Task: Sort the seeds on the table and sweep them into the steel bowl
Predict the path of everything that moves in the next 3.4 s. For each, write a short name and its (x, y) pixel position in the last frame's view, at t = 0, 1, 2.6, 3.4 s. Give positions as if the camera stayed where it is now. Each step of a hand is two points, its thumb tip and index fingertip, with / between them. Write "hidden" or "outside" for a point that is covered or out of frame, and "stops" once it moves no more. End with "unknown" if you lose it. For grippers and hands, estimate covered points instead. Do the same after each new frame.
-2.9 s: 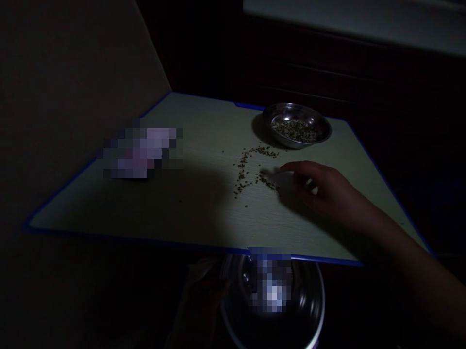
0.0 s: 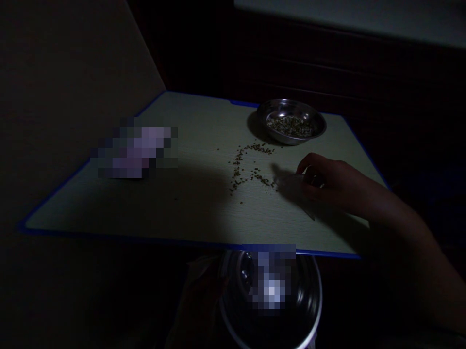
clear plastic protractor: (295, 188) (302, 196) (314, 183) (300, 183)
right hand: (302, 188)/(297, 178) (302, 191)/(300, 184) (322, 181)/(311, 173) (306, 181)/(295, 176)

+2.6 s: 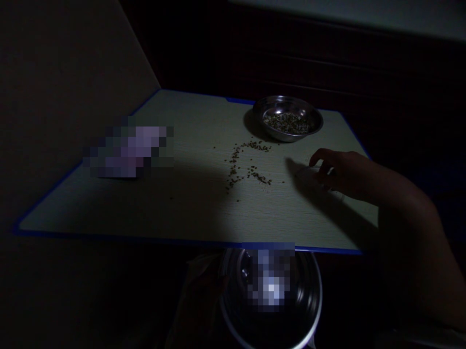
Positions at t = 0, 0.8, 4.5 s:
clear plastic protractor: (312, 179) (297, 180) (284, 194)
left hand: (226, 267)/(229, 266) (228, 271)/(232, 265) (221, 264)/(221, 254)
right hand: (319, 178)/(308, 169) (303, 178)/(292, 173) (290, 194)/(283, 193)

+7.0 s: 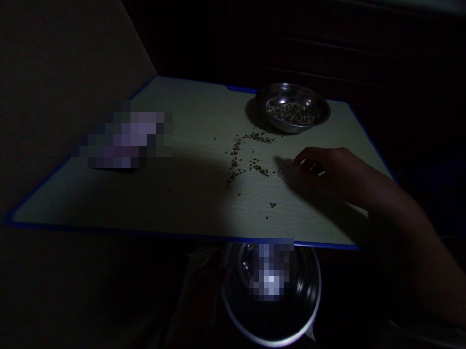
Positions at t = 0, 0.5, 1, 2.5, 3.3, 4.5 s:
clear plastic protractor: (294, 176) (295, 169) (287, 183) (303, 151) (308, 165) (299, 176)
left hand: (229, 264)/(234, 256) (229, 265)/(229, 260) (228, 262)/(230, 254) (230, 264)/(233, 260) (227, 264)/(234, 257) (227, 265)/(231, 265)
right hand: (299, 175)/(292, 171) (305, 168)/(297, 160) (287, 174)/(282, 169) (312, 153)/(300, 141) (302, 165)/(293, 160) (307, 182)/(293, 180)

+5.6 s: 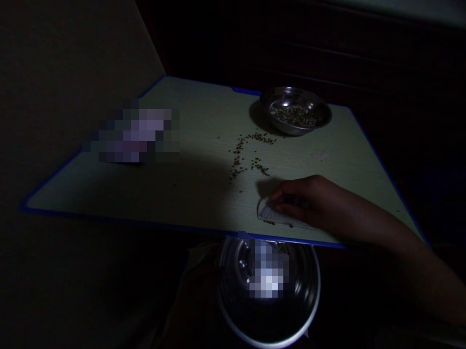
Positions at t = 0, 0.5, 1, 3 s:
clear plastic protractor: (277, 212) (276, 225) (275, 211) (285, 223)
right hand: (281, 208)/(269, 209) (275, 218)/(263, 221) (278, 210)/(264, 208) (283, 219)/(272, 218)

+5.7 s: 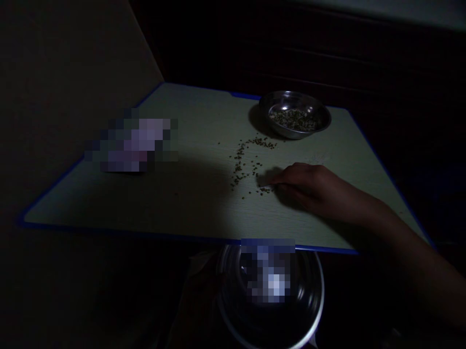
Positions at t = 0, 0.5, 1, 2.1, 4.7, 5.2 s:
clear plastic protractor: (276, 180) (279, 171) (290, 183) (293, 183) (293, 182) (288, 189)
left hand: (220, 281)/(216, 278) (225, 281)/(221, 271) (226, 271)/(228, 265) (228, 292)/(223, 276) (229, 273)/(233, 273) (226, 269)/(227, 273)
right hand: (287, 191)/(265, 185) (292, 175)/(277, 163) (294, 186)/(289, 181) (297, 183)/(291, 177) (303, 191)/(291, 183) (294, 195)/(280, 187)

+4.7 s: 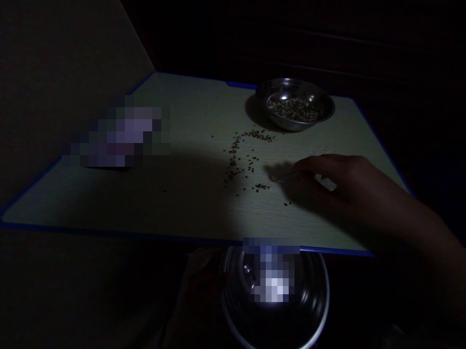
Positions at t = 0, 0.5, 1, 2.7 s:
clear plastic protractor: (293, 177) (287, 184) (278, 182) (292, 162)
right hand: (304, 186)/(291, 178) (294, 191)/(279, 182) (294, 194)/(274, 186) (297, 163)/(289, 153)

